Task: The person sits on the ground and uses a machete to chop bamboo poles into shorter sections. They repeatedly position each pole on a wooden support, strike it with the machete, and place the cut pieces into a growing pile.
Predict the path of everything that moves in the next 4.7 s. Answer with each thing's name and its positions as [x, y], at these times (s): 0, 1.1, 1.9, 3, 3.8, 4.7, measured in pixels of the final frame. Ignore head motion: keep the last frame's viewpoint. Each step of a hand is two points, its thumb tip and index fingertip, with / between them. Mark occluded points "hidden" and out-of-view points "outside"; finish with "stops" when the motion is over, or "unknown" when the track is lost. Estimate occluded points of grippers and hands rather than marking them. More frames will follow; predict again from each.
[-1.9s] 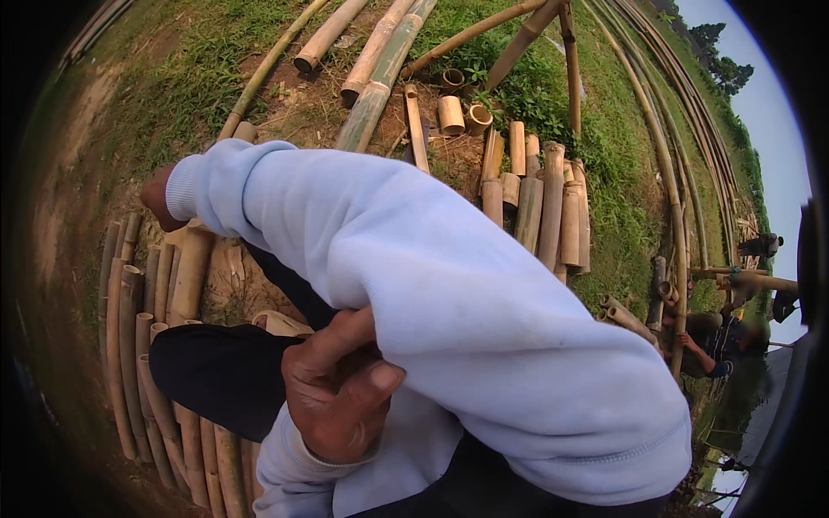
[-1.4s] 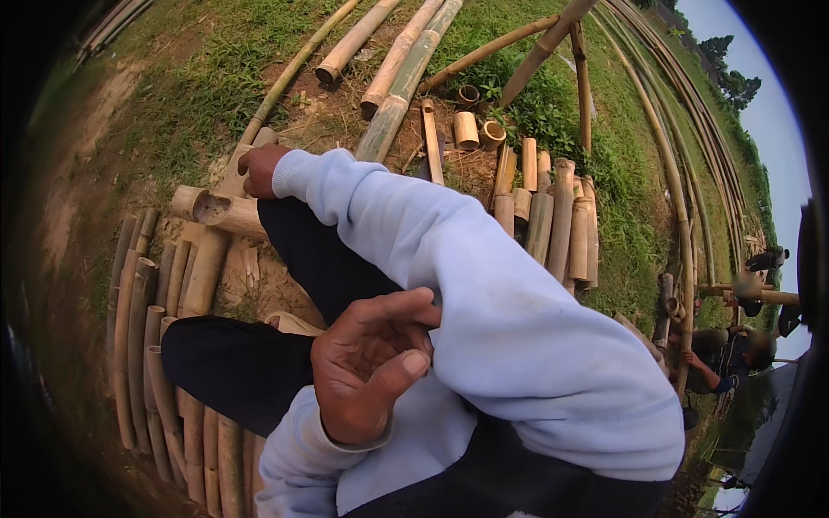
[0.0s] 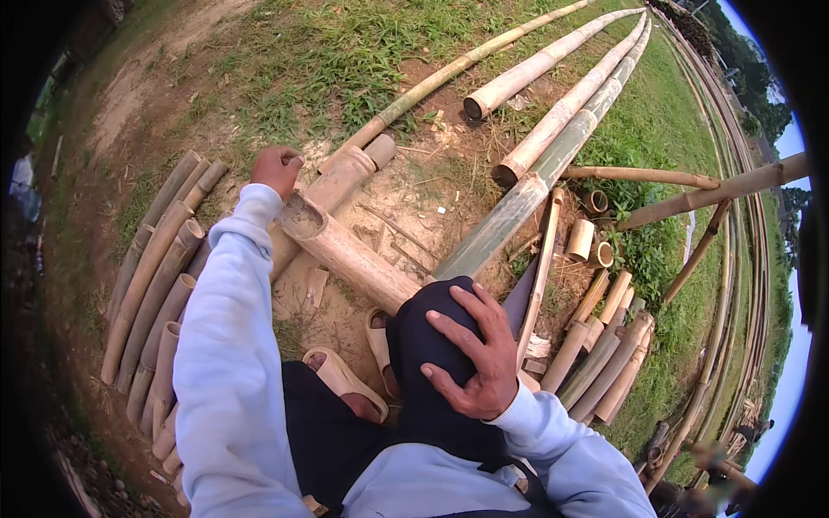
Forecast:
long thin yellow-green bamboo pole: [447, 71] [462, 43] [509, 34] [420, 99] [445, 84] [360, 132]
left hand: [299, 160]/[295, 158] [347, 132]/[329, 125] [376, 139]/[357, 128] [244, 278]/[223, 255] [290, 256]/[267, 233] [222, 296]/[217, 269]
right hand: [433, 368]/[432, 318] [431, 310]/[439, 261] [411, 326]/[427, 274] [428, 314]/[448, 262] [436, 302]/[459, 255] [597, 318]/[611, 301]

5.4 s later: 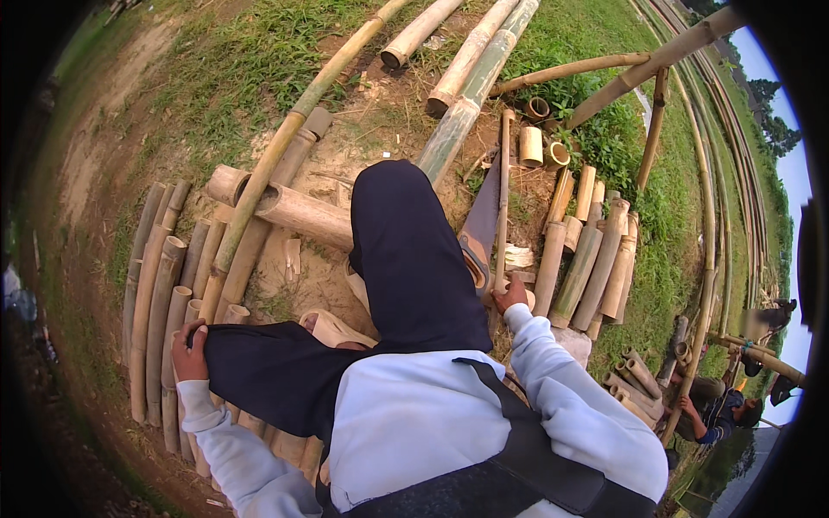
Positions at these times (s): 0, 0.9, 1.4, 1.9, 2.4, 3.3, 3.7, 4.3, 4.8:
long thin yellow-green bamboo pole: [293, 122] [297, 109] [262, 165] [221, 193] [233, 203] [271, 160] [279, 129] [300, 110] [299, 108]
narrow split bamboo measuring stick: [503, 203] [552, 185] outside [179, 323] [207, 351] [208, 351] [206, 345] [239, 219] [193, 320]
hand saw with dark blade: [479, 231] hidden hidden hidden hidden hidden hidden [490, 227] [505, 208]
left hand: [204, 331]/[204, 324] [252, 238]/[241, 229] [227, 287]/[222, 279] [211, 372]/[190, 374] [191, 355]/[170, 360] [245, 266]/[223, 249] [241, 264]/[222, 251] [242, 258]/[217, 236] [247, 256]/[229, 253]
right hand: [492, 292]/[505, 277] [548, 275]/[558, 285] [535, 139]/[546, 123] [250, 221]/[226, 216] [238, 269]/[216, 266] [240, 260]/[231, 250] [389, 105]/[386, 76] [479, 300]/[489, 286] [485, 255]/[497, 242]

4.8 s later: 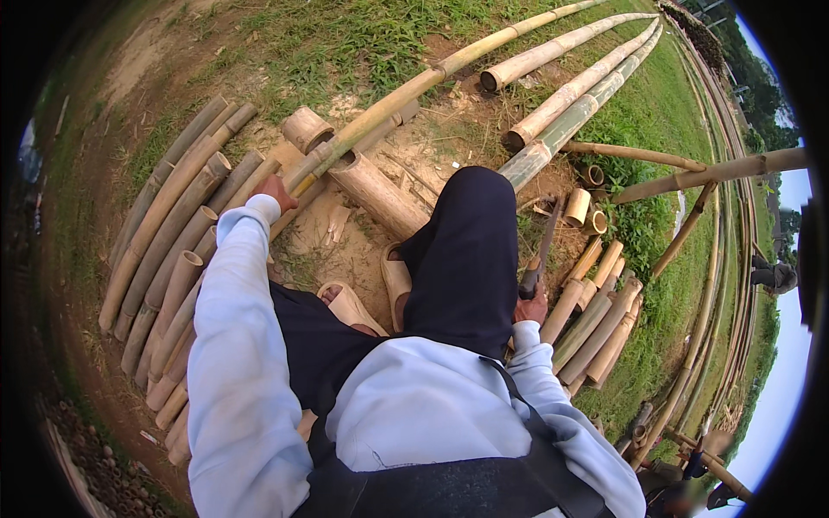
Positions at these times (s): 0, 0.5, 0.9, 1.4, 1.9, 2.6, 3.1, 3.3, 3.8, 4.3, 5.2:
long thin yellow-green bamboo pole: [412, 89] [404, 92] [397, 97] stops
narrow split bamboo measuring stick: [207, 246] [194, 295] [200, 288] stops
hand saw with dark blade: [543, 253] [598, 163] [335, 186] [347, 229] [352, 231] [321, 189] [314, 187] [321, 193] [320, 191] [315, 184] [342, 207]
left hand: [295, 204]/[276, 195] [274, 222]/[258, 211] [272, 228]/[257, 214] [270, 232]/[254, 225] [272, 230]/[256, 223] [273, 228]/[257, 222] [271, 230]/[255, 224] [272, 230]/[257, 223] [274, 231]/[258, 224] [266, 226]/[251, 219] [272, 229]/[257, 222]
right hand: [516, 288]/[529, 280] [563, 268]/[571, 266] [376, 252]/[384, 242] [390, 296]/[392, 281] [396, 299]/[391, 282] [357, 246]/[365, 244] [352, 247]/[364, 245] [360, 253]/[372, 251] [358, 250]/[370, 249] [352, 238]/[362, 238] [389, 269]/[393, 266]

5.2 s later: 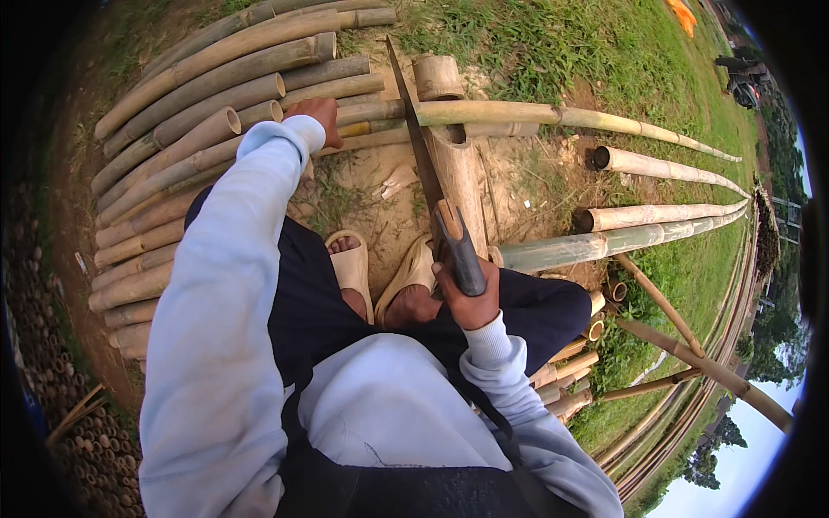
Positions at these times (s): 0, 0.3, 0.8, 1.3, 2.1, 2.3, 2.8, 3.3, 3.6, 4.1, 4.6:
long thin yellow-green bamboo pole: [534, 114] [532, 115] [538, 115] [533, 112] [533, 112] [526, 110] [509, 110] [528, 109] [534, 113] [542, 114] [535, 115]
narrow split bamboo measuring stick: [223, 153] [226, 154] [223, 159] [221, 154] [299, 202] stops
hand saw with dark blade: [430, 181] [432, 197] [419, 159] [415, 140] [429, 197] [432, 220] [444, 228] [443, 231] [415, 119] [418, 126] [425, 174]
left hand: [335, 145]/[323, 127] [335, 146]/[324, 127] [336, 143]/[325, 120] [337, 147]/[327, 114] [343, 135]/[336, 119] [341, 134]/[334, 118] [349, 139]/[343, 126] [345, 137]/[338, 122] [346, 135]/[340, 119] [348, 132]/[341, 117] [344, 138]/[337, 123]
right hand: [435, 271]/[440, 270] [431, 287]/[440, 292] [414, 247]/[427, 248] [414, 218]/[425, 223] [428, 287]/[435, 279] [442, 320]/[448, 306] [457, 336]/[461, 333] [451, 354]/[458, 334] [410, 190]/[421, 199] [417, 201]/[429, 206] [431, 261]/[439, 263]

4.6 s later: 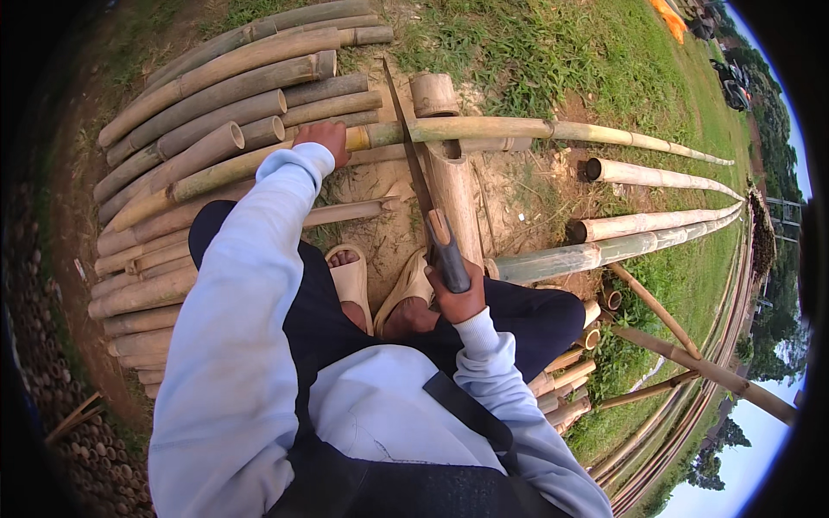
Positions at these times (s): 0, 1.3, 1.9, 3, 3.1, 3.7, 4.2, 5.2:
long thin yellow-green bamboo pole: [526, 128] [530, 130] [520, 124] [528, 120] [557, 123] [557, 123] [565, 127] [429, 131]
hand saw with dark blade: [421, 188] [411, 175] [422, 212] [417, 168] [428, 174] [530, 178] [656, 251] [646, 196]
short yellow-green bamboo section: hidden hidden hidden hidden [244, 164] [205, 124] [185, 141] [185, 141]
left hand: [341, 153]/[334, 138] [336, 150]/[331, 136] [334, 150]/[330, 139] [337, 146]/[332, 130] [337, 143]/[333, 128] [337, 86]/[334, 57] [485, 125]/[481, 121] [134, 221]/[136, 191]
right hand: [428, 272]/[435, 274] [415, 258]/[424, 246] [428, 299]/[434, 289] [425, 257]/[433, 247] [436, 267]/[444, 261] [512, 272]/[515, 274] [595, 348]/[589, 355] [603, 309]/[599, 308]

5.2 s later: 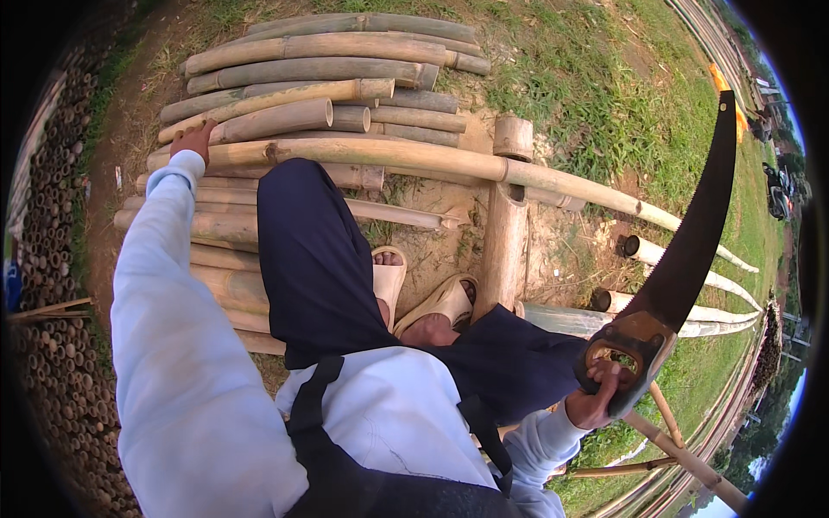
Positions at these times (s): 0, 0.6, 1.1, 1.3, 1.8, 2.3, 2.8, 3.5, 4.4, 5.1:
long thin yellow-green bamboo pole: [505, 170] [500, 169] [500, 169] [500, 170] [502, 170] [501, 170] [501, 170] [511, 173] [546, 178] [539, 176]
narrow split bamboo measuring stick: [352, 208] [253, 190] [237, 178] [257, 153] [274, 146] [271, 142] [280, 141] [284, 148] [331, 138] [337, 143]
hand saw with dark blade: [677, 275] [684, 279] [679, 292] [681, 287] [680, 287] [670, 280] [670, 282] [575, 240] [496, 224] [484, 251]
left hand: [202, 149]/[214, 123] [436, 222]/[440, 216] [434, 192]/[450, 173] [415, 176]/[432, 156] [447, 173]/[456, 151] [414, 160]/[427, 136] [420, 159]/[422, 131] [401, 178]/[403, 146] [450, 172]/[443, 157] [447, 173]/[442, 158]
right hand: [618, 366]/[614, 365] [616, 379]/[617, 381] [625, 365]/[618, 368] [625, 365]/[617, 369] [622, 367]/[616, 370] [619, 358]/[613, 360] [618, 359]/[612, 362] [548, 332]/[551, 335] [483, 305]/[489, 296] [463, 342]/[469, 326]

